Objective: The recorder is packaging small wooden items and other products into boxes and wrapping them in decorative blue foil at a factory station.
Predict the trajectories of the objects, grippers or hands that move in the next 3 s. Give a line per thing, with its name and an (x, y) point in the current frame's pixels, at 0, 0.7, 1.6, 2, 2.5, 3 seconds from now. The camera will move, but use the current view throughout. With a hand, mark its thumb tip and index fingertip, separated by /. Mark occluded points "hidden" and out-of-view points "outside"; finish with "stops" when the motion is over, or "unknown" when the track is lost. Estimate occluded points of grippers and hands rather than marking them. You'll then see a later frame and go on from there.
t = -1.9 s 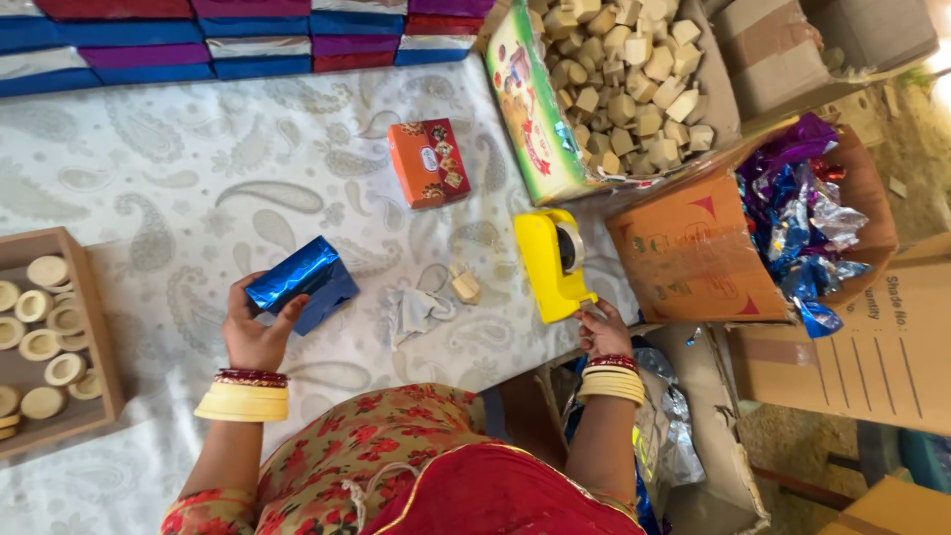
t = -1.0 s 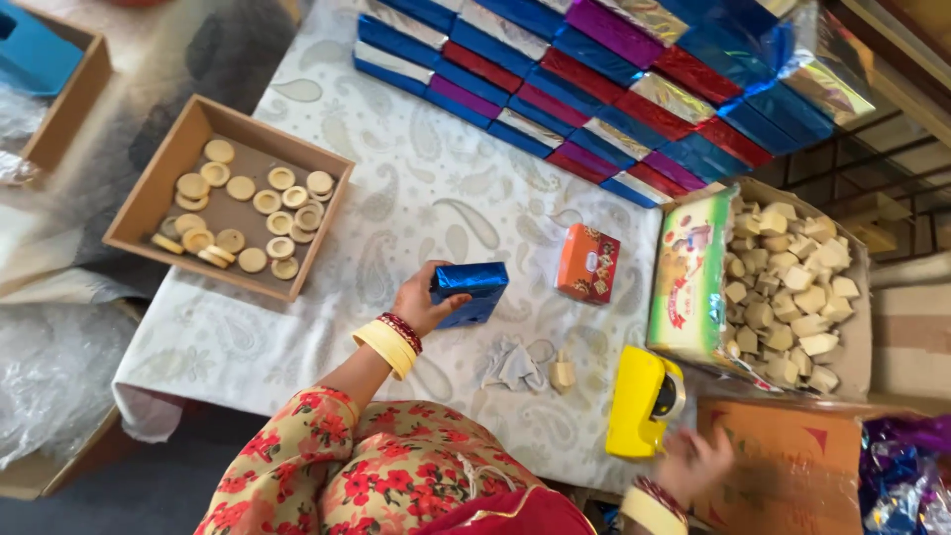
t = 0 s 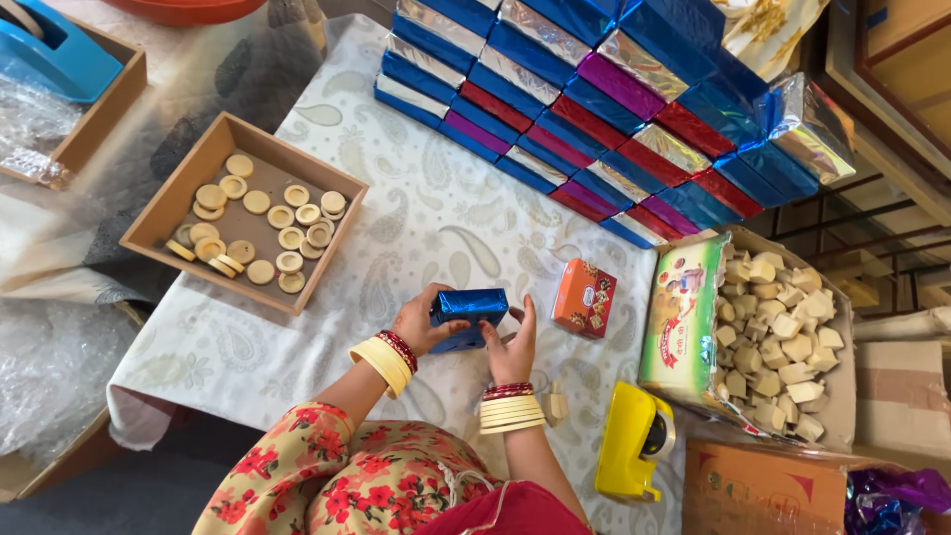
blue foil-wrapped box: (470, 312) (501, 310) (489, 337) (481, 336) (490, 325) (767, 176)
left hand: (467, 326)/(451, 294) (437, 311)/(427, 274) (473, 365)/(464, 308) (462, 364)/(459, 300) (452, 352)/(439, 291) (450, 336)/(439, 304)
right hand: (483, 326)/(532, 295) (489, 342)/(509, 322) (503, 351)/(527, 325) (506, 350)/(523, 338) (519, 349)/(531, 336) (782, 220)/(813, 217)

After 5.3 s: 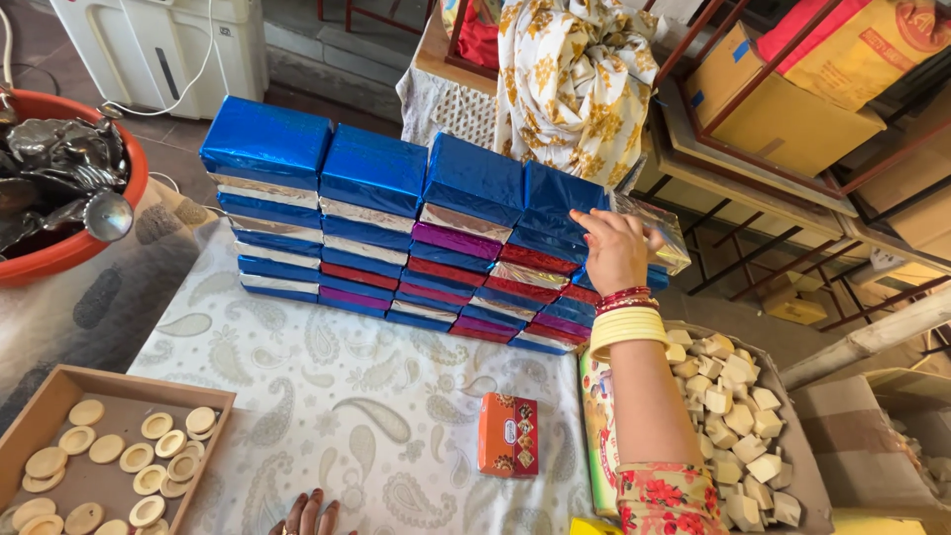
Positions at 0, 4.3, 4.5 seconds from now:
right hand: (587, 233)/(572, 215) outside outside

